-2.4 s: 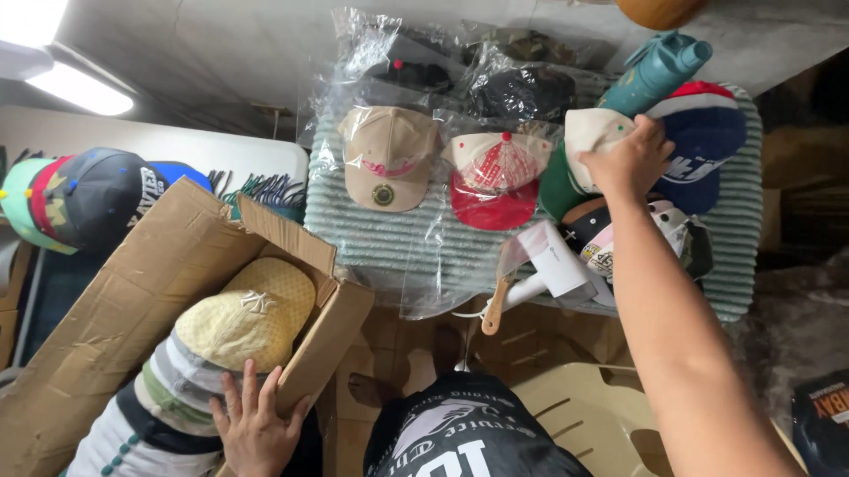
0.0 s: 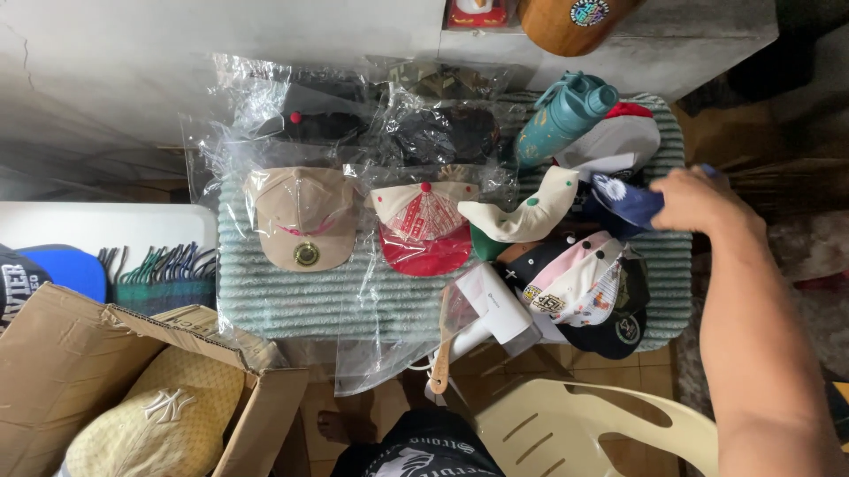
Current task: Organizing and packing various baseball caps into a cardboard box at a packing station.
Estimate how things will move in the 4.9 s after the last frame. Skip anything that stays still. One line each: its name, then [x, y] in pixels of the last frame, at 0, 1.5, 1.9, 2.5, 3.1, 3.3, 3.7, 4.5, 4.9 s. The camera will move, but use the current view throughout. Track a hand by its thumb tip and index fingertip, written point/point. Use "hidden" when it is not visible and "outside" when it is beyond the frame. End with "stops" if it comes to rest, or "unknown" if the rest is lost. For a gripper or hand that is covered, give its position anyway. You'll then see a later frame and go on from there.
nested camo and white patterned caps: [600, 294] [600, 294] [604, 301] [679, 325] [648, 307] [717, 280] [612, 304] [635, 195] [635, 195]
pink cap with black brim: [564, 272] [564, 272] [564, 272] [564, 272] [564, 272] [564, 272] [564, 272] [575, 290] [728, 316]
right hand: [654, 222]/[653, 202] [647, 262]/[669, 247] [622, 333]/[640, 332] [666, 350]/[661, 352] [649, 335]/[644, 339] [700, 315]/[686, 316] [639, 335]/[642, 342] [620, 300]/[633, 313] [731, 347]/[728, 341]

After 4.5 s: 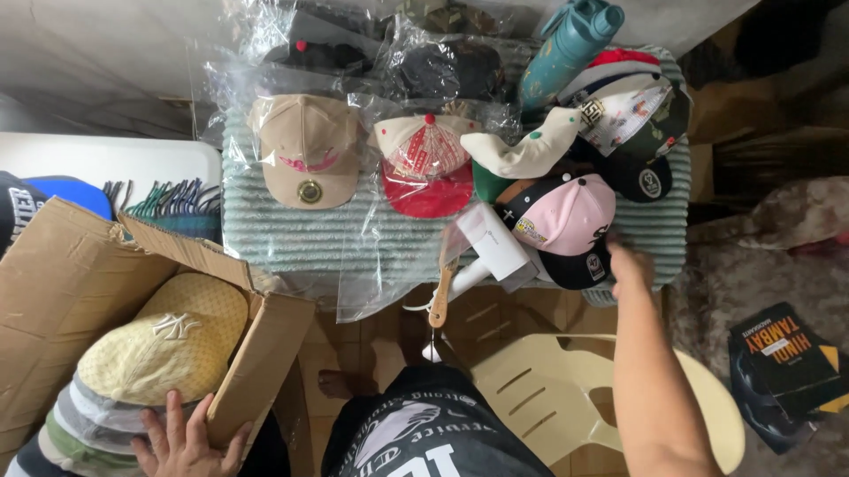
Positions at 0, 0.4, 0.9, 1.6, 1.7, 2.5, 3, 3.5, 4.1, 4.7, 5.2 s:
pink cap with black brim: [568, 223] [712, 225] [412, 435] [80, 392] [80, 390] [136, 342] [130, 352] [146, 345] [161, 338] [178, 333] [178, 333]
white handheld garment steamer: [488, 246] [488, 246] [488, 246] [488, 246] [488, 246] [488, 246] [488, 246] [488, 246] [488, 246] [470, 240] [474, 243]
wooden cleaning brush: [442, 285] [442, 285] [442, 285] [442, 285] [442, 285] [442, 285] [442, 285] [442, 285] [442, 285] [442, 285] [434, 264]
left hand: [245, 426]/[204, 397] [244, 428]/[201, 400] [237, 450]/[190, 418] [215, 474]/[176, 436] outside/[179, 437] [189, 388]/[105, 344] [165, 391]/[109, 342] [192, 388]/[116, 342] [208, 384]/[160, 346] [262, 385]/[224, 356] [454, 352]/[445, 311]
right hand: [612, 241]/[624, 255] [716, 275]/[714, 271] [465, 385]/[458, 255] [99, 352]/[107, 314] [92, 404]/[111, 334] [193, 372]/[159, 329] [193, 393]/[148, 340] [203, 393]/[169, 357] [441, 343]/[449, 334] [482, 265]/[515, 243] [525, 269]/[523, 279]

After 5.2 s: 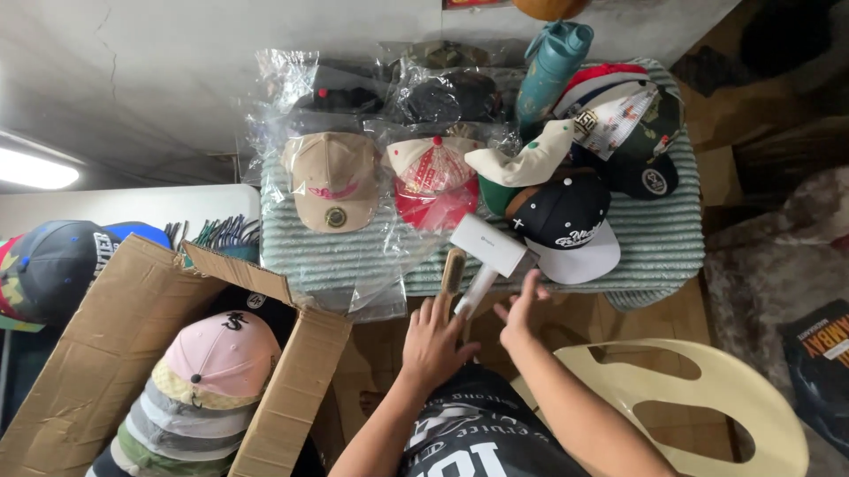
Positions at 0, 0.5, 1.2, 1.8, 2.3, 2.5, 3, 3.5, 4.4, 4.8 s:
cream cap with green brim: [519, 164] [519, 164] [519, 164] [519, 164] [519, 164] [519, 164] [519, 164] [571, 195] [631, 201] [625, 197]
black cap with white brim: [568, 225] [574, 223] [628, 247] [587, 225] [671, 262] [708, 209] [633, 165] stops
brown cap: [523, 197] [523, 197] [523, 197] [542, 194] [643, 229] [694, 167] [634, 136] stops
wooden cleaning brush: [451, 276] [457, 260] [457, 238] [445, 251] stops
left hand: [474, 352]/[462, 313] [483, 303]/[467, 282] [464, 283]/[465, 250] [460, 299]/[462, 257] [450, 300]/[459, 257] [455, 306]/[459, 258] [447, 330]/[445, 282] [500, 308]/[476, 260] [565, 328]/[577, 255] [302, 405]/[295, 395]
right hand: [536, 270]/[538, 283] [586, 256]/[586, 277] [657, 276]/[645, 281] [596, 256]/[613, 271] [676, 291]/[663, 287] [697, 248]/[680, 245] [550, 200]/[547, 209] [584, 225]/[590, 213] [624, 241]/[629, 249] [543, 261]/[549, 267]

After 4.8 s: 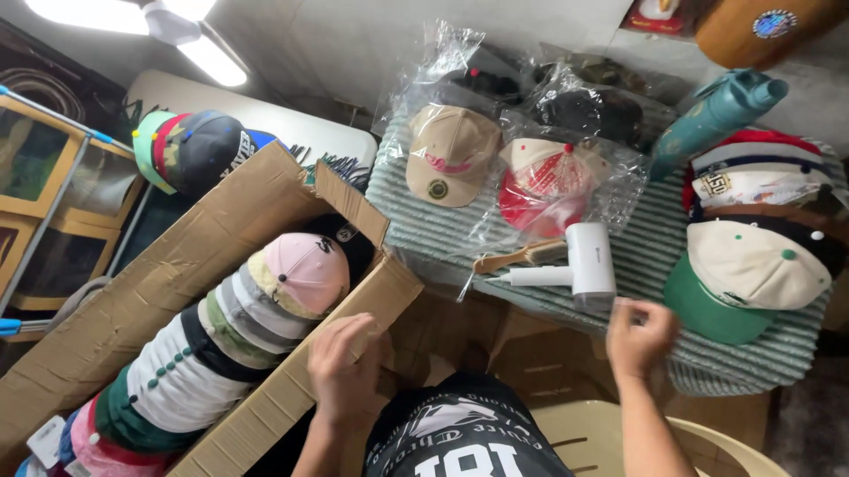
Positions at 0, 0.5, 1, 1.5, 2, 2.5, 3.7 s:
white handheld garment steamer: [584, 268] [589, 262] [640, 275] [662, 249] hidden hidden hidden
long cardboard box of caps: [179, 364] [179, 364] [179, 364] [179, 364] [179, 364] [179, 364] [149, 396]
left hand: [374, 333]/[373, 322] [275, 359]/[260, 341] [280, 358]/[267, 342] [325, 306]/[289, 268] [314, 320]/[271, 271] [135, 391]/[85, 388] [41, 413]/[30, 413]
right hand: [631, 303]/[636, 311] [546, 285]/[531, 260] [578, 283]/[574, 270] [566, 260]/[606, 239] unknown

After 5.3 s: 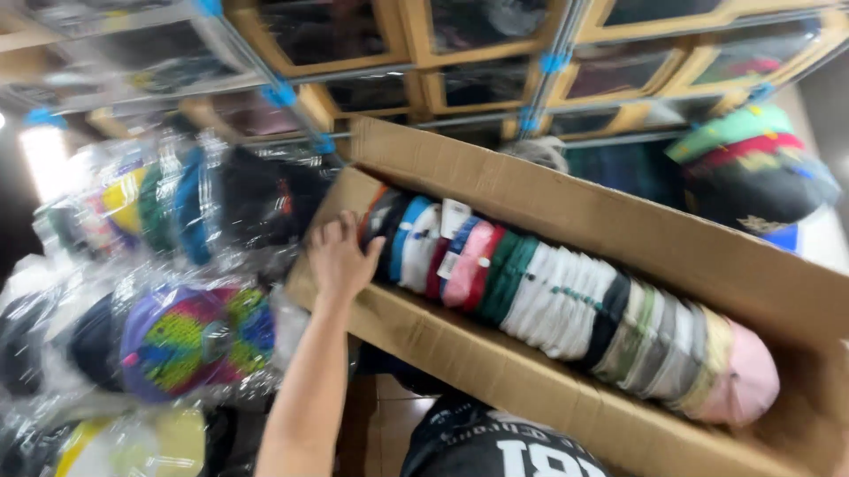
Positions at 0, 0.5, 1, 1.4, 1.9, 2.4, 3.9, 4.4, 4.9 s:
long cardboard box of caps: [544, 305] [529, 296] [519, 291] [534, 291] [538, 282] [543, 280] [569, 299] [559, 292] [549, 294]
left hand: [380, 242]/[347, 215] [352, 284]/[337, 227] [333, 323]/[369, 265] [372, 268]/[358, 235] [400, 290]/[386, 230] [540, 400]/[559, 325] [563, 368]/[580, 316] [557, 368]/[583, 309] [455, 311]/[466, 222]

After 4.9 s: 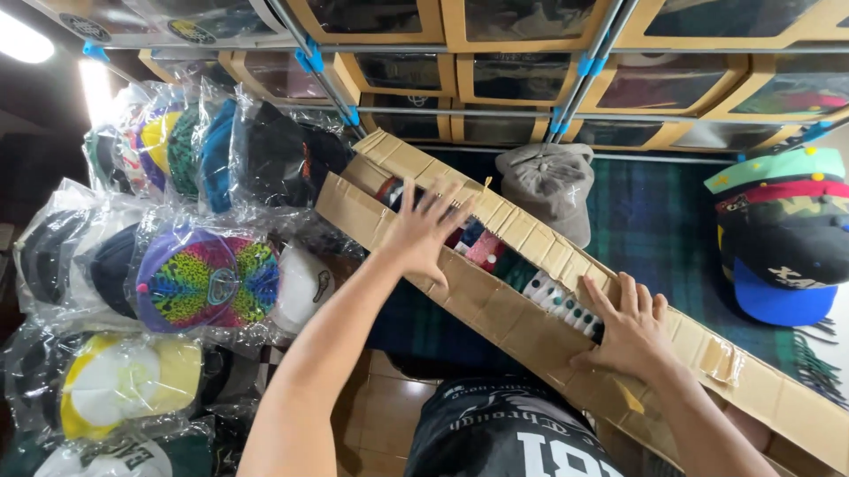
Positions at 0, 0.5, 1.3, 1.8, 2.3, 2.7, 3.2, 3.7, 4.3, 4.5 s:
long cardboard box of caps: [550, 298] [548, 296] [546, 284] [554, 291] [567, 302] [577, 316] [585, 315] [594, 318] [573, 293] [572, 291]
left hand: [452, 297]/[478, 211] [414, 294]/[464, 227] [419, 290]/[469, 219] [474, 319]/[526, 298] [471, 472]/[477, 427] outside outside/[433, 461] [434, 459]/[430, 437] [354, 226]/[319, 212] [354, 195]/[318, 183]
right hand: [564, 367]/[587, 274] [559, 366]/[584, 276] [694, 418]/[771, 421] [724, 473]/outside outside outside outside outside [759, 460]/outside [758, 461]/[811, 447]

